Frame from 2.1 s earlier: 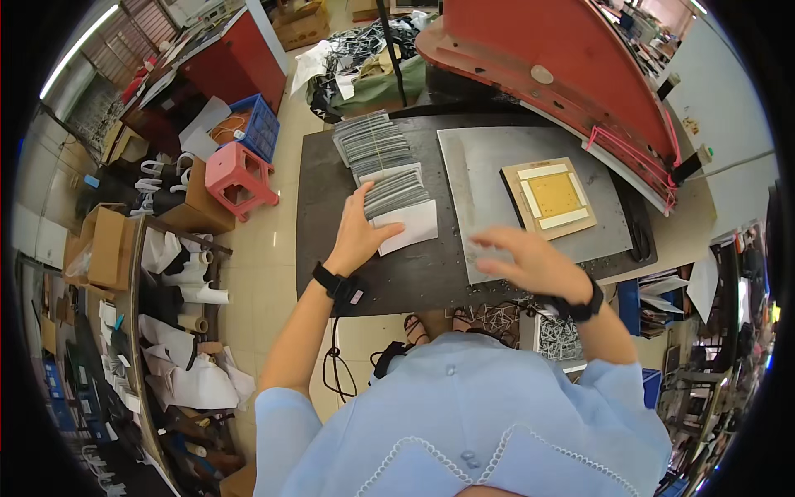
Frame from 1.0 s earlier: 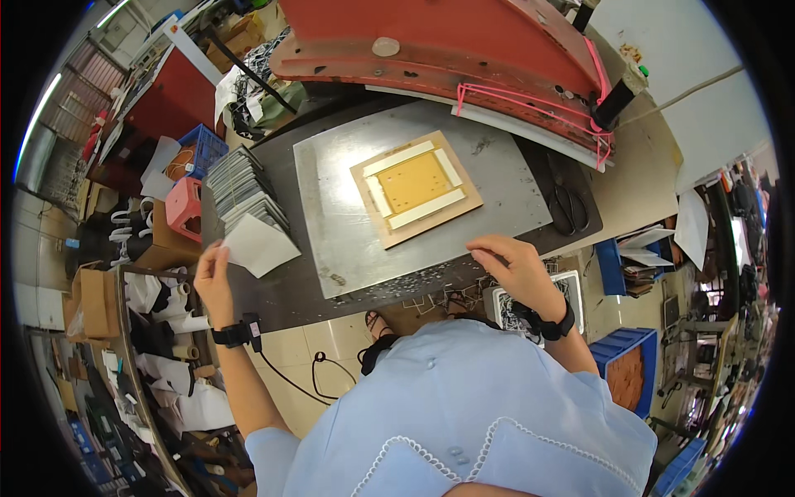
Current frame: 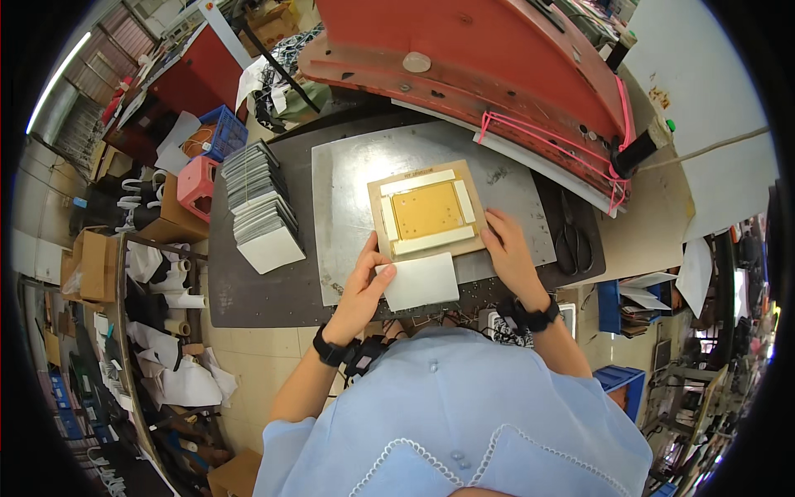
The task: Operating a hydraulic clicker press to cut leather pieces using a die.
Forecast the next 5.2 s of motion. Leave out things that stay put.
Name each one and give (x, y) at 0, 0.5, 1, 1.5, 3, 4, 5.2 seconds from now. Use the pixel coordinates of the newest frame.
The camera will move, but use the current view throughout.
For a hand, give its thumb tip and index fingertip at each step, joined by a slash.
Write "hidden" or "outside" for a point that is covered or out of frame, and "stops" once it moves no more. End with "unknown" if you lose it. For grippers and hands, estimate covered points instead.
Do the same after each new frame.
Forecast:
white rectangular leather piece: (421, 281) (423, 353) (408, 323) (375, 352) (397, 234) (379, 346) (421, 238)
wooden cutting die with yellow center: (426, 211) (452, 276) (442, 238) (445, 306) (434, 175) (417, 282) (411, 241)
left hand: (393, 272)/(396, 269) (396, 336)/(400, 334) (380, 297)/(384, 295) (344, 316)/(351, 322) (379, 211)/(377, 208) (348, 321)/(346, 318) (386, 278)/(381, 249)
right hand: (487, 232)/(487, 211) (514, 309)/(514, 285) (511, 270)/(506, 247) (530, 324)/(515, 309) (484, 180)/(502, 151) (488, 303)/(477, 275) (448, 227)/(448, 221)

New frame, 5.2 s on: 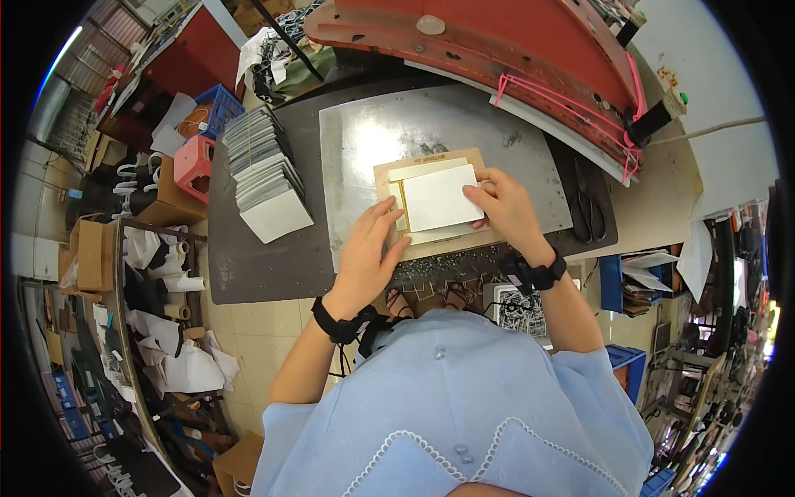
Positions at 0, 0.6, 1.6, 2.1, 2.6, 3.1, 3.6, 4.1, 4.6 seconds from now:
white rectangular leather piece: (442, 198) (436, 197) (446, 220) stops
red press swing arm with two handles: (503, 43) (503, 43) (506, 40) (515, 69) (472, 103) (413, 98) (417, 94) (416, 100) (417, 91)
left hand: (404, 240)/(399, 209) (412, 237)/(413, 212) (400, 280)/(404, 269) (492, 316)/(507, 275) (406, 297)/(412, 224) (223, 277)/(277, 252) (193, 288)/(287, 255) (201, 265)/(262, 218) (222, 271)/(295, 252)
right hand: (469, 187)/(468, 182) (465, 216)/(462, 194) (643, 98)/(647, 93) (602, 204)/(634, 155) (684, 139)/(659, 110) (656, 162)/(627, 151) (676, 166)/(634, 161) (659, 167)/(626, 151) (676, 173)/(634, 159)

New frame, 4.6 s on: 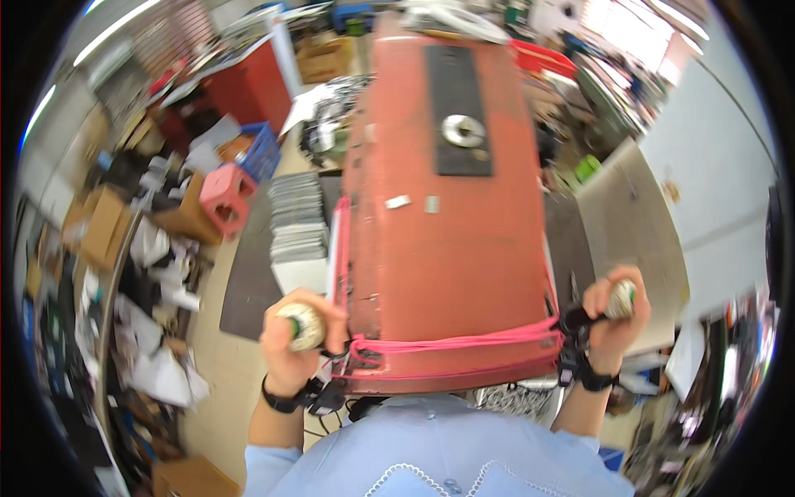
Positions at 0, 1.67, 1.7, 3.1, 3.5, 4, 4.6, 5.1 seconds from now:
red press swing arm with two handles: (450, 205) (552, 110) (551, 107) (475, 217) (510, 203) (537, 186) (536, 184) (538, 172)
left hand: (277, 318)/(333, 318) (303, 395)/(303, 389) (305, 395)/(304, 389) (282, 324)/(360, 318) (564, 371)/(557, 295) (429, 332)/(428, 308) (428, 333)/(431, 304) (421, 332)/(426, 303)
right hand: (647, 289)/(614, 278) (713, 250)/(702, 261) (710, 249)/(701, 258) (599, 280)/(617, 239) (670, 257)/(682, 238) (636, 247)/(645, 230) (642, 246)/(651, 231) (464, 345)/(474, 310)

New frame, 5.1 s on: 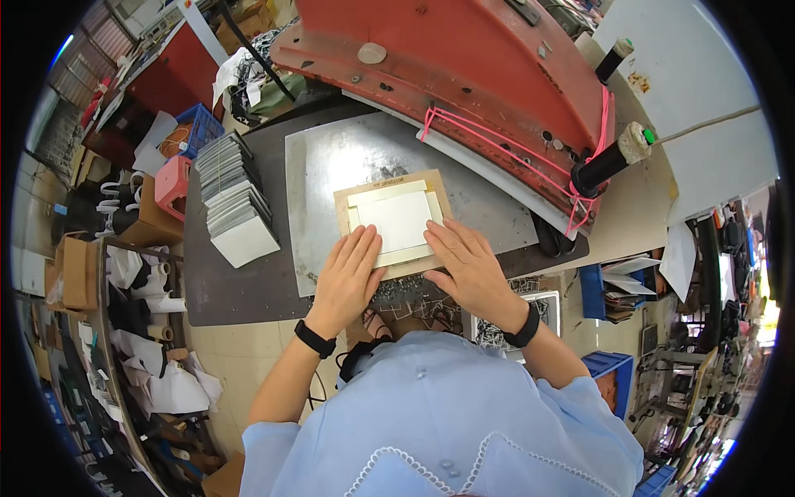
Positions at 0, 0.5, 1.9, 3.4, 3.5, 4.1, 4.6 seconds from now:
white rectangular leather piece: (395, 222) (405, 224) hidden (339, 240) (340, 234) hidden hidden
wooden cutting die with yellow center: (396, 225) (406, 227) hidden (358, 234) (358, 229) (318, 294) hidden
red press swing arm with two handles: (472, 81) (472, 81) (435, 139) (492, 110) (482, 114) (447, 113) (384, 129)
left hand: (381, 271)/(378, 237) (370, 280)/(357, 239) (273, 318)/(379, 200) (380, 275)/(355, 246) (379, 271)/(354, 242) (459, 348)/(414, 194) (184, 298)/(209, 218)
right hand: (431, 277)/(432, 235) (497, 231)/(528, 188) (675, 120)/(646, 97) (674, 95)/(640, 80) (673, 93)/(637, 79) (671, 102)/(635, 97) (645, 166)/(600, 144)

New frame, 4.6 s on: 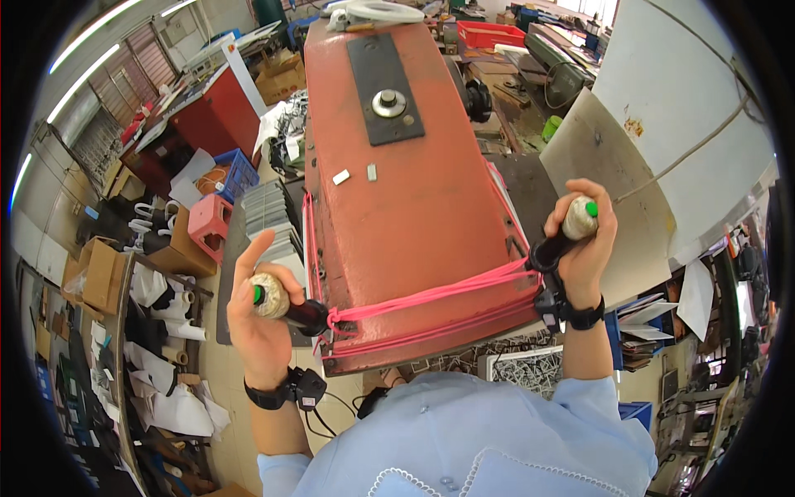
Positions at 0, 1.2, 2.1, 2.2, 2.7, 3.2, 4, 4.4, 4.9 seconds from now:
red press swing arm with two handles: (404, 186) (407, 177) (456, 203) (454, 206) (448, 184) (452, 168) (441, 165) (444, 165) (431, 207)
left hand: (246, 283)/(271, 235) (224, 284)/(263, 296) (213, 276)/(248, 277) (219, 275)/(249, 274) (211, 280)/(242, 281) (204, 275)/(230, 277) (206, 272)/(238, 278) (194, 276)/(226, 279) (262, 302)/(255, 277)
right hand: (609, 197)/(570, 187) (572, 211)/(552, 209) (560, 210)/(548, 201) (563, 210)/(550, 199) (560, 213)/(540, 217) (562, 208)/(545, 208) (550, 215)/(530, 218) (553, 210)/(528, 220) (524, 232)/(536, 209)

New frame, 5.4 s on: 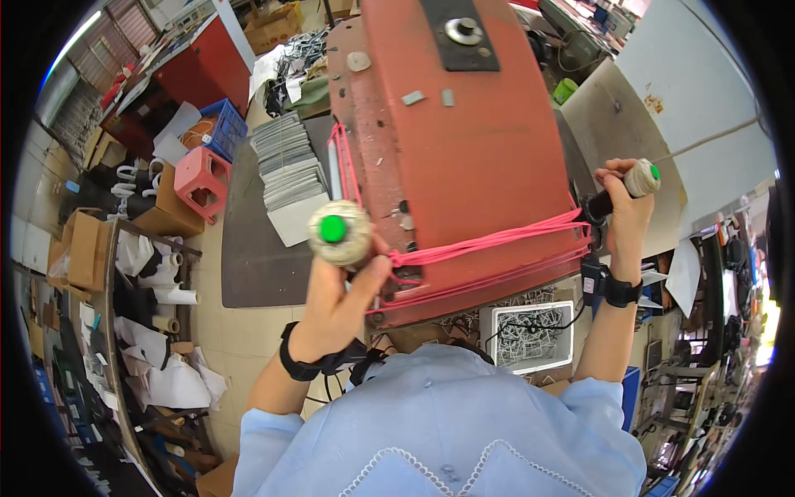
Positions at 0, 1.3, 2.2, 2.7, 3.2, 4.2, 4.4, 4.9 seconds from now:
red press swing arm with two handles: (460, 130) (505, 90) (518, 70) (530, 37) (534, 40) (487, 77) (505, 79) (523, 107)
left hand: (383, 265)/(380, 244) (277, 263)/(277, 255) (288, 263)/(288, 252) unknown
right hand: (608, 174)/(615, 165) (686, 159)/(645, 137) (641, 149)/(642, 157) (656, 143)/(655, 155) (654, 143)/(655, 156) (618, 159)/(632, 154) (606, 182)/(623, 169) (670, 197)/(676, 171)

